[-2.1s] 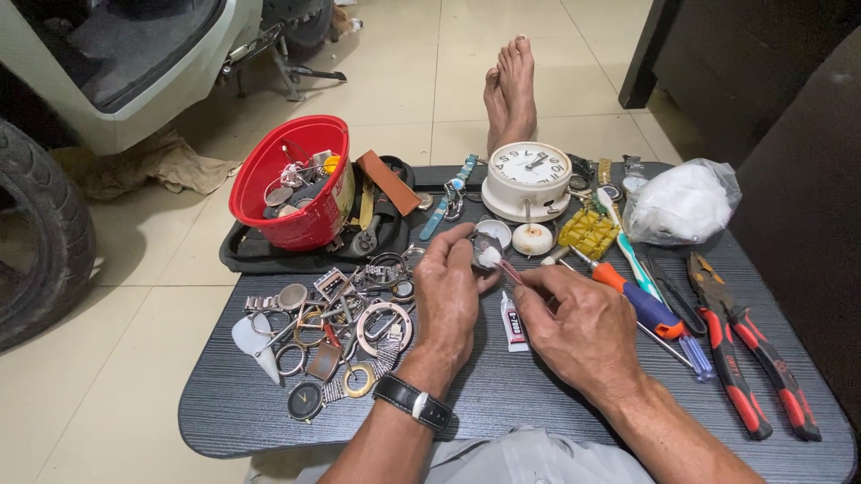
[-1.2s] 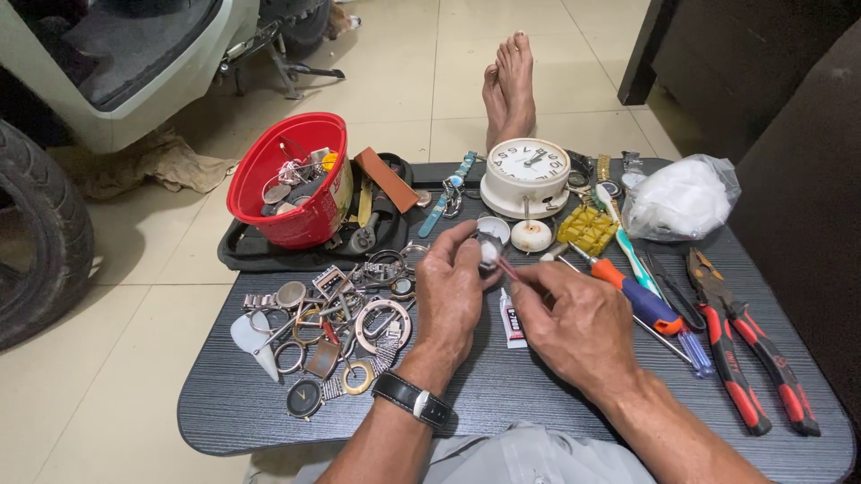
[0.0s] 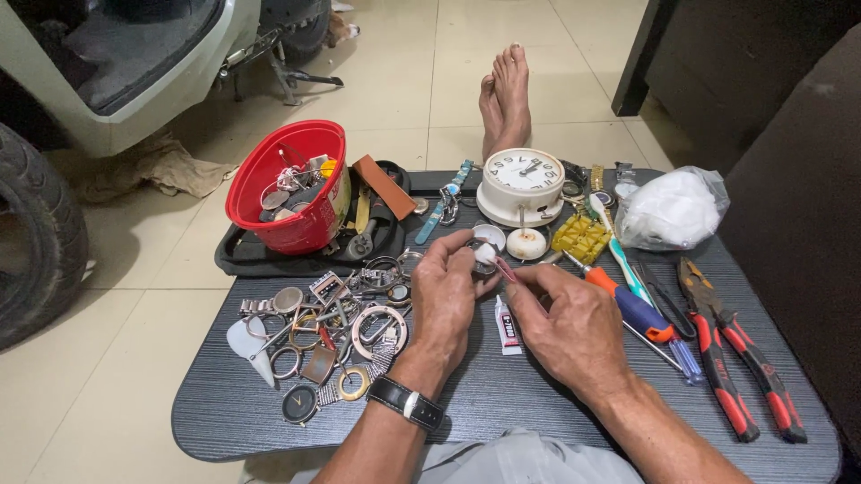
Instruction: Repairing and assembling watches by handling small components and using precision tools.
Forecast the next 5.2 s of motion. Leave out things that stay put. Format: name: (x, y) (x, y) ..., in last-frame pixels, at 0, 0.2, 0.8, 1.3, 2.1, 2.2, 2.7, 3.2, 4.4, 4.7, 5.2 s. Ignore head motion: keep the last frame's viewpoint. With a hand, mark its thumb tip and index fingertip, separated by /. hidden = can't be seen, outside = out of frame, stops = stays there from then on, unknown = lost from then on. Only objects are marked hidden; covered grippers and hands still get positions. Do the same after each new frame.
left hand: (467, 254)/(470, 233) (468, 251)/(472, 231) (480, 253)/(475, 232) (482, 250)/(490, 229) (470, 250)/(477, 231) (472, 250)/(478, 231) (473, 250)/(476, 231) (477, 253)/(480, 232) (480, 256)/(484, 233) (483, 254)/(482, 233) (466, 250)/(472, 232)
right hand: (511, 291)/(508, 283) (517, 300)/(514, 289) (518, 300)/(515, 291) (526, 287)/(524, 279) (519, 302)/(517, 294) (519, 288)/(516, 277) (511, 301)/(508, 291) (519, 300)/(512, 288) (523, 300)/(517, 288) (524, 295)/(519, 284) (524, 304)/(520, 300)

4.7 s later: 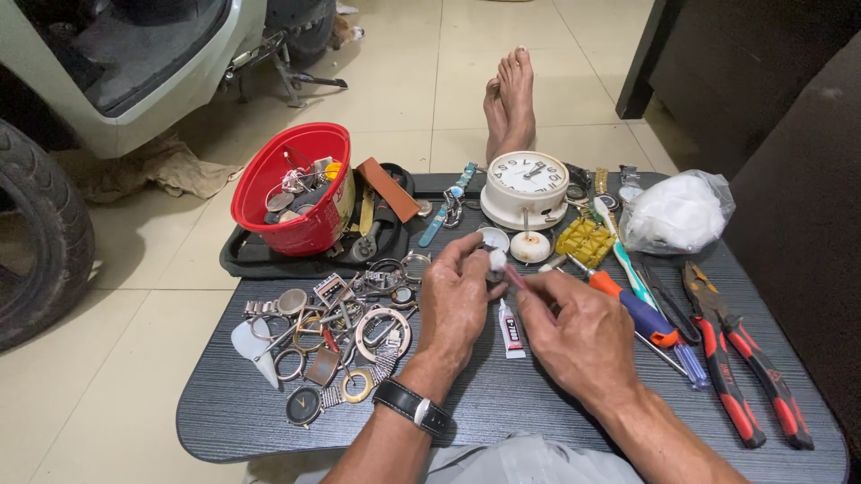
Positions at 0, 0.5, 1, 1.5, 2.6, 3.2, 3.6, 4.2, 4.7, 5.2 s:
left hand: (484, 257)/(483, 236) (468, 253)/(473, 234) (482, 256)/(485, 238) (473, 252)/(482, 236) (494, 256)/(484, 238) (478, 256)/(484, 234) (478, 258)/(486, 237) (484, 251)/(486, 236) (472, 255)/(476, 234) (471, 252)/(475, 234)

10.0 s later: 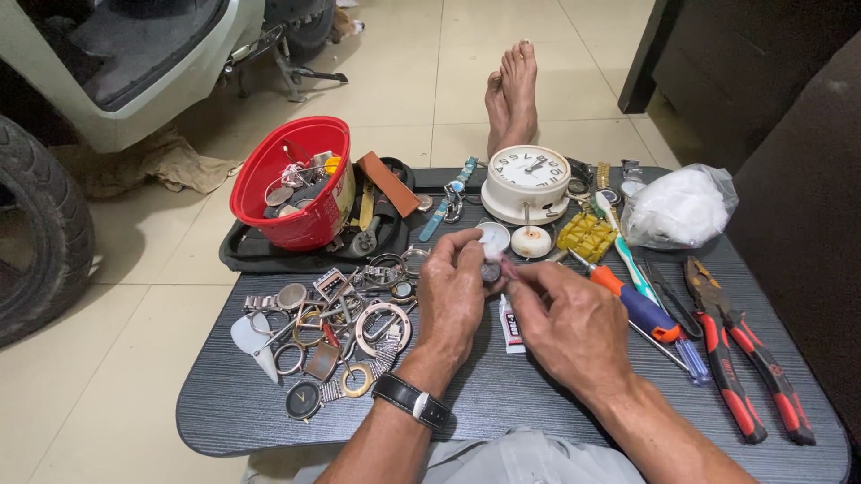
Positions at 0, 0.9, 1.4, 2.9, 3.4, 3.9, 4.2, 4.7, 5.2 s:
right hand: (518, 288)/(518, 276) (518, 298)/(510, 293) (521, 297)/(520, 284) (522, 282)/(514, 279) (520, 301)/(514, 295) (523, 290)/(519, 279) (522, 297)/(522, 288) (521, 298)/(517, 291) (513, 288)/(509, 283)

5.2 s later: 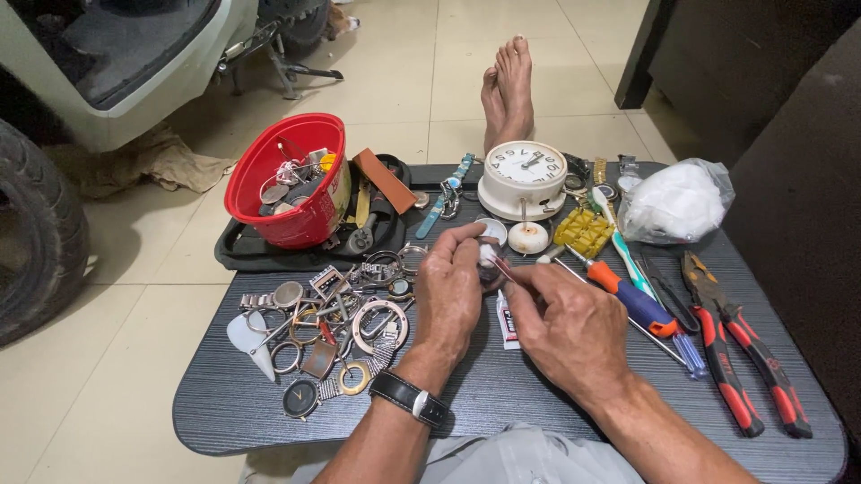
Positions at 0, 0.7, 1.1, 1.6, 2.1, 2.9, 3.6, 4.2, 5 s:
pink metal tweezers: (507, 272) (509, 278) (508, 266) (508, 276) (512, 262) (523, 264) (511, 280) (510, 278) (516, 283)
left hand: (465, 243)/(480, 227) (464, 243)/(477, 227) (470, 244)/(484, 229) (466, 242)/(481, 226) (464, 241)/(479, 227) (463, 241)/(477, 226) (469, 242)/(481, 227) (484, 245)/(482, 229) (475, 250)/(478, 228)
right hand: (511, 285)/(507, 280) (523, 296)/(518, 292) (520, 283)/(518, 274) (519, 292)/(513, 283) (520, 275)/(516, 272) (529, 277)/(523, 271) (521, 297)/(516, 288) stops

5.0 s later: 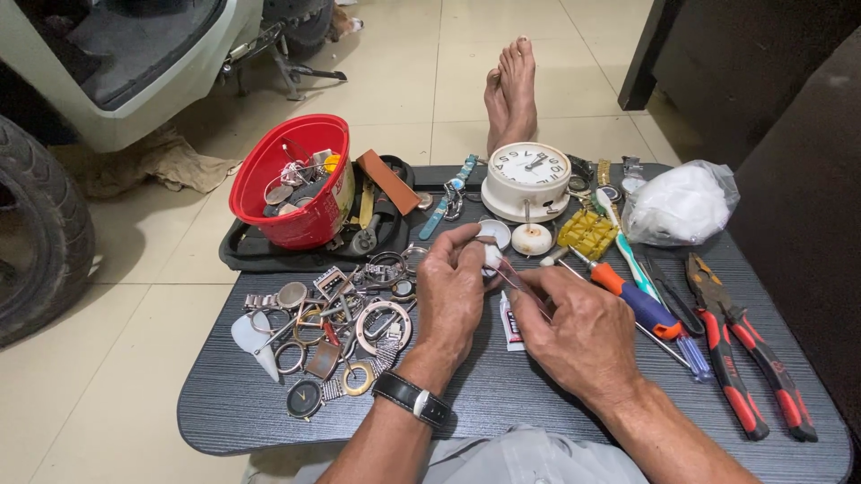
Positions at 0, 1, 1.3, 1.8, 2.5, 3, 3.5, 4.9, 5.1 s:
pink metal tweezers: (519, 284) (513, 278) (508, 270) (509, 267) (508, 276) (512, 271) (506, 270) (507, 273) (504, 286)
right hand: (521, 297)/(519, 286) (524, 295)/(516, 288) (515, 284)/(509, 277) (516, 280)/(511, 274) (518, 293)/(512, 282) (521, 288)/(519, 283) (512, 284)/(506, 279) (513, 290)/(507, 282) (510, 304)/(506, 297)

